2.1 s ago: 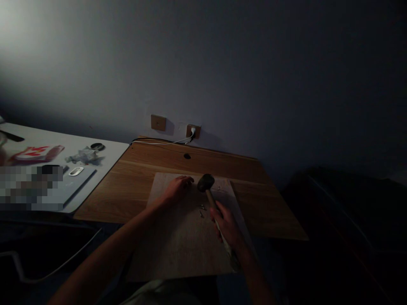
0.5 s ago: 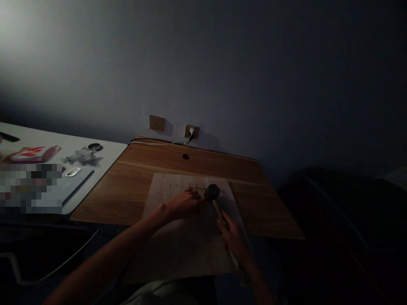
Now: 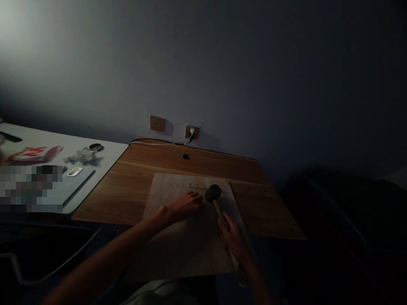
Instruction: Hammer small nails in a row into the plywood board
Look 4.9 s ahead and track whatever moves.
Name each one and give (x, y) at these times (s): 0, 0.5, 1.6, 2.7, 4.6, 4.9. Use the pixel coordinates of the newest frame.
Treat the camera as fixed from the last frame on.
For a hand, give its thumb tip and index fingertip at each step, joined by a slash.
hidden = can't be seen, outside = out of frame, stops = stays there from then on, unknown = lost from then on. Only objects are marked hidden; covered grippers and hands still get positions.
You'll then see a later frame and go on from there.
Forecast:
rubber mallet with black head and pale handle: (223, 221) (223, 223) (223, 225) (202, 206) hidden (218, 223)
left hand: (199, 208)/(199, 210) (181, 184)/(185, 185) (180, 187)/(185, 186) (181, 186)/(186, 177) (189, 198)/(194, 198) (174, 184)/(179, 183)
right hand: (217, 217)/(218, 212) (218, 218)/(217, 213) (218, 218)/(216, 213) (196, 203)/(196, 195) unknown

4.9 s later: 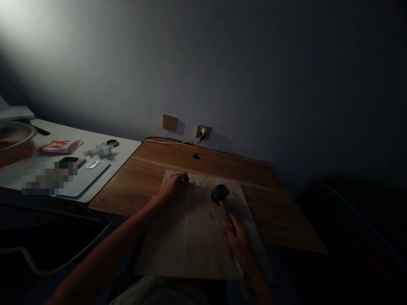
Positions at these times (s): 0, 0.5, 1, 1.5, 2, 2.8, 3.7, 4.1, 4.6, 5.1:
rubber mallet with black head and pale handle: (229, 225) (227, 223) (204, 202) (203, 203) (230, 226) (218, 224) (198, 200) (198, 202) (226, 232) (214, 228)
left hand: (184, 181)/(188, 181) (185, 184)/(190, 183) (184, 184)/(189, 173) (183, 184)/(190, 173) (207, 215)/(212, 216) (178, 182)/(183, 181) (178, 183)/(183, 172) stops
right hand: (223, 220)/(223, 212) (220, 219)/(220, 210) (198, 199)/(196, 191) (197, 201)/(195, 193) (223, 222)/(222, 213) (211, 220)/(212, 210) (191, 197)/(188, 191) (191, 199)/(189, 193) (218, 219)/(218, 221) (208, 234)/(213, 218)

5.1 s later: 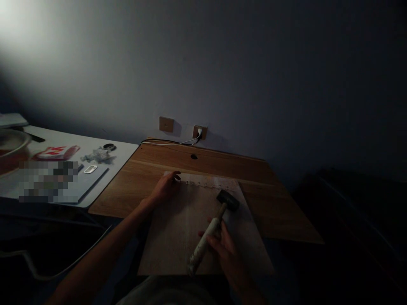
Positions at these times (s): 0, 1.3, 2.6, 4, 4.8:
rubber mallet with black head and pale handle: (214, 225) (192, 224) stops
plywood board: (202, 222) (263, 212) (221, 217) (188, 224) (188, 224)
left hand: (178, 183)/(181, 174) (231, 211)/(232, 201) (205, 222)/(211, 208) (171, 175)/(170, 176) (177, 177)/(172, 182)
right hand: (209, 232)/(212, 216) (284, 223)/(280, 217) (260, 233)/(254, 225) (215, 178)/(216, 182) (208, 178)/(210, 180)

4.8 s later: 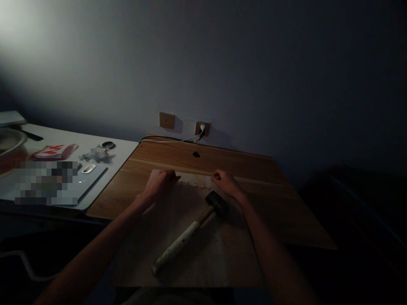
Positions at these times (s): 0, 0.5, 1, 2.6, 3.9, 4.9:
bunch of small nails: (195, 185) hidden hidden hidden (181, 187) hidden
left hand: (178, 177)/(174, 182) (182, 181)/(181, 182) (184, 183)/(182, 185) (180, 183)/(180, 185) (186, 179)/(188, 182) (197, 207)/(200, 207)
right hand: (211, 178)/(213, 180) (201, 183)/(206, 185) (208, 166)/(208, 173) (188, 183)/(188, 184) (183, 184)/(170, 178) (225, 201)/(221, 191)

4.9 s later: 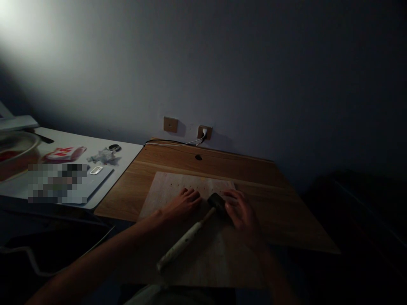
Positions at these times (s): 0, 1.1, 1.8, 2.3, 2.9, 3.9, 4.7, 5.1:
plywood board: (193, 226) (150, 209) (186, 219) (212, 228) (212, 222) (218, 226) stops
right hand: (227, 203)/(223, 193) (185, 213)/(184, 202) (227, 219)/(226, 211) (255, 228)/(253, 221) stops

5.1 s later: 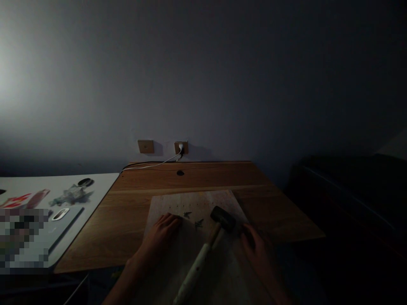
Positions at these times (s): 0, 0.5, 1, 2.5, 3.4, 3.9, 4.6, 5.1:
rubber mallet with black head and pale handle: (208, 245) (208, 245) (208, 245) (213, 252) (243, 242) (247, 242) (246, 227) (246, 230)
left hand: (178, 227)/(183, 226) (177, 226)/(182, 224) (178, 227)/(183, 225) (177, 227)/(182, 226) (179, 218)/(184, 219) (201, 213)/(205, 213) (218, 202)/(223, 202) (218, 200)/(223, 199)
right hand: (244, 233)/(241, 226) (244, 233)/(241, 226) (244, 232)/(241, 226) (208, 247)/(206, 239) (233, 231)/(234, 214) (238, 231)/(233, 217) (237, 216)/(235, 215) (235, 216)/(235, 218)

